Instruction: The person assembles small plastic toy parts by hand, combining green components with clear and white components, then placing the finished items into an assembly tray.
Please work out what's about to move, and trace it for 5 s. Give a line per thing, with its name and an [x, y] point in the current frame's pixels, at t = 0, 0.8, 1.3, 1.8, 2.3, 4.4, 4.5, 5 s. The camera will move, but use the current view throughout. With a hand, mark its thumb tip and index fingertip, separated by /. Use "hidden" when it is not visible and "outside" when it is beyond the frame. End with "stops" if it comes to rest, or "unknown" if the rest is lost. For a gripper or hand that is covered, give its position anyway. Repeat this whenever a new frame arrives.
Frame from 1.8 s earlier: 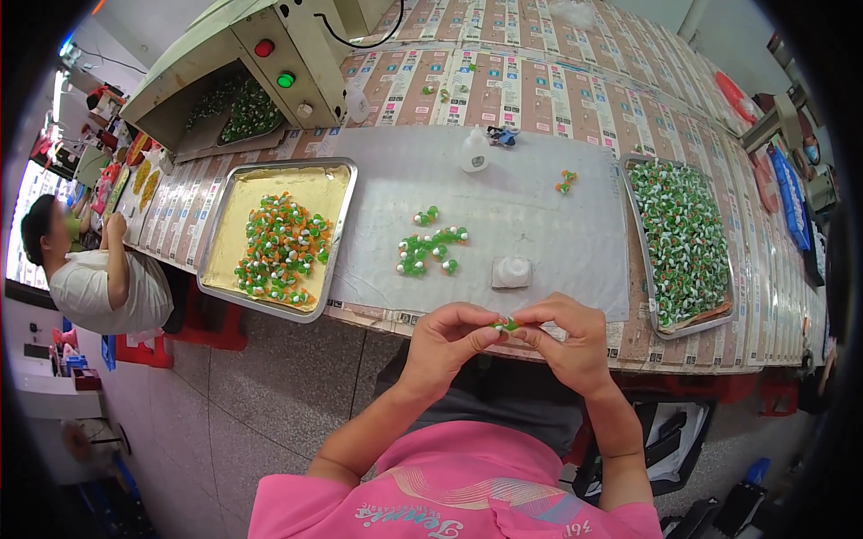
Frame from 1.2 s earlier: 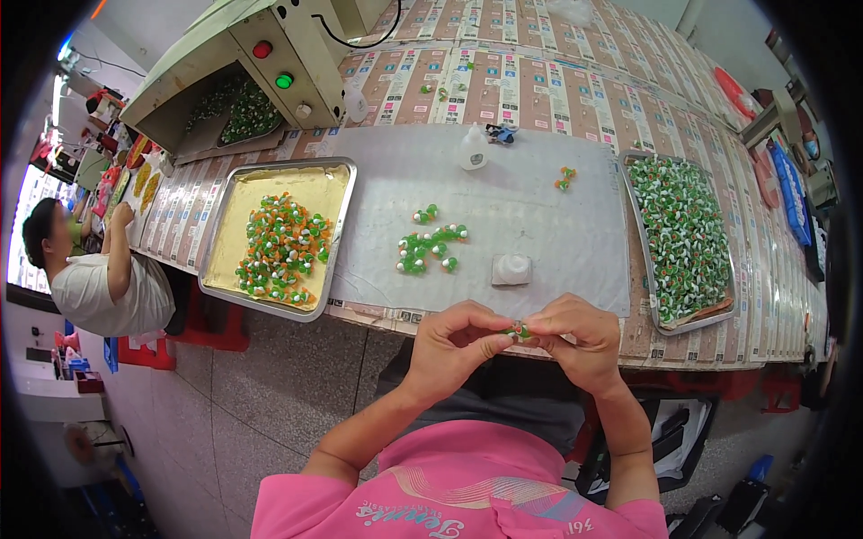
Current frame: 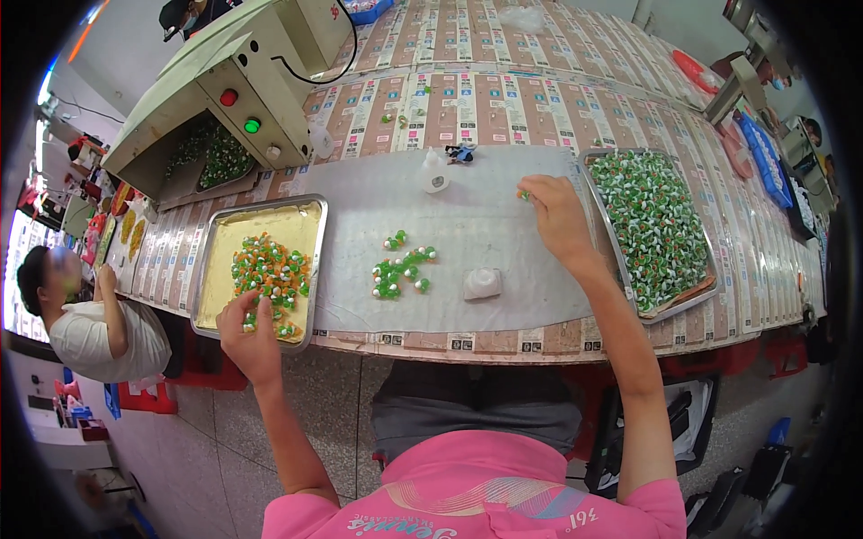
green and white toy head: [422, 284] hidden hidden [432, 330] [460, 331] [424, 320] [331, 289] [246, 320]
green and orange toy body: [523, 195] [529, 285] [505, 297] [470, 284] [481, 312] [435, 317] [339, 286] [249, 313]
left hand: [267, 303]/[257, 295] [419, 302]/[423, 286] [425, 310]/[430, 296] [430, 336]/[434, 321] [458, 337]/[460, 314] [417, 327]/[411, 315] [328, 304]/[319, 293] [253, 312]/[246, 303]
right hand: [535, 202]/[524, 187] [532, 297]/[527, 277] [513, 304]/[507, 284] [492, 285]/[481, 270] [495, 316]/[490, 297] [521, 304]/[516, 281] [550, 243]/[544, 221] [543, 206]/[536, 189]

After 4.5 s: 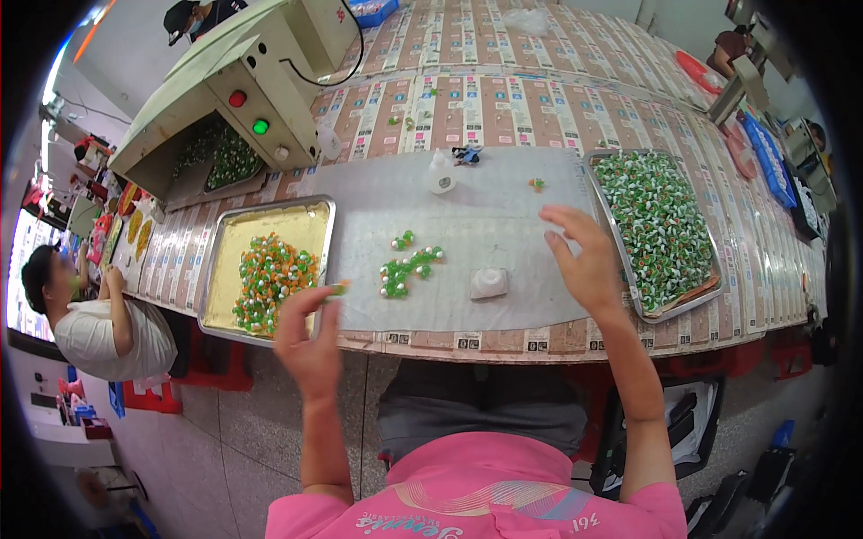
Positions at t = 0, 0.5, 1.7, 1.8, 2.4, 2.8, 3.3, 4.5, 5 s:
green and white toy head: [336, 290] [253, 321] hidden hidden hidden hidden hidden hidden hidden
green and orange toy body: [344, 286] [255, 314] hidden hidden hidden hidden hidden hidden hidden
green and white toy head: hidden hidden hidden [452, 322] [445, 336] [451, 336] [472, 330] [484, 342] [429, 358]
green and orange toy body: [535, 185] [543, 196] [532, 292] [525, 289] [489, 281] [487, 285] [489, 327] [500, 340] [451, 347]
left hand: [333, 304]/[325, 293] [259, 314]/[252, 305] [441, 311]/[439, 302] [446, 326]/[446, 313] [439, 342]/[447, 326] [447, 344]/[451, 326] [465, 338]/[469, 322] [480, 354]/[483, 335] [431, 365]/[425, 349]
right hand: [551, 241]/[544, 219] [544, 205]/[536, 189] [531, 297]/[523, 284] [527, 296]/[519, 282] [496, 289]/[483, 274] [495, 293]/[481, 278] [495, 337]/[495, 319] [508, 347]/[506, 338] [488, 375]/[488, 362]

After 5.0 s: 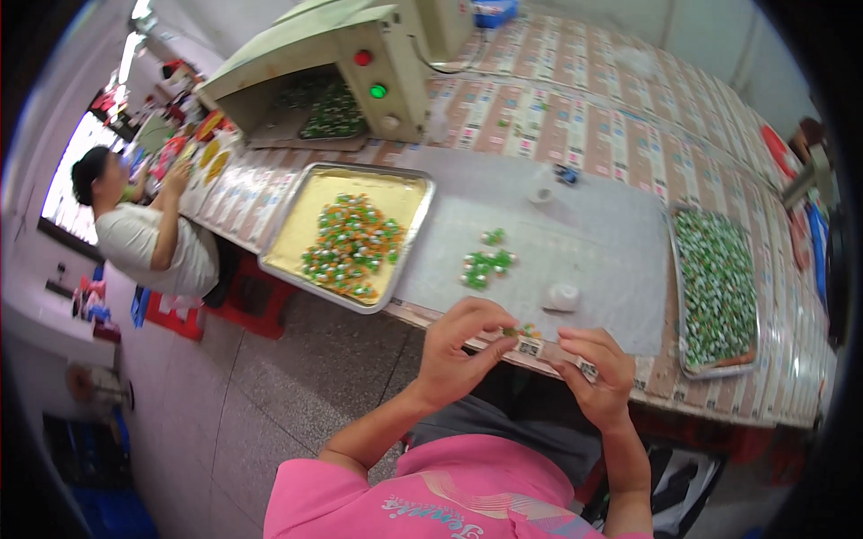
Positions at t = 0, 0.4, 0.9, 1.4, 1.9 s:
metal tray with yellow liner: [348, 234] [348, 234] [358, 237] [304, 234] [250, 209]
green and white toy head: [511, 331] [329, 291] hidden hidden hidden
green and orange toy body: [529, 330] [332, 285] hidden hidden hidden
left hand: [509, 339]/[511, 321] [341, 293]/[326, 281] [334, 309]/[334, 307] [267, 295]/[270, 284] [236, 252]/[239, 252]
right hand: [556, 363]/[563, 348] [528, 422]/[527, 415] [517, 460]/[513, 454] [519, 460]/[515, 453] [517, 442]/[514, 437]

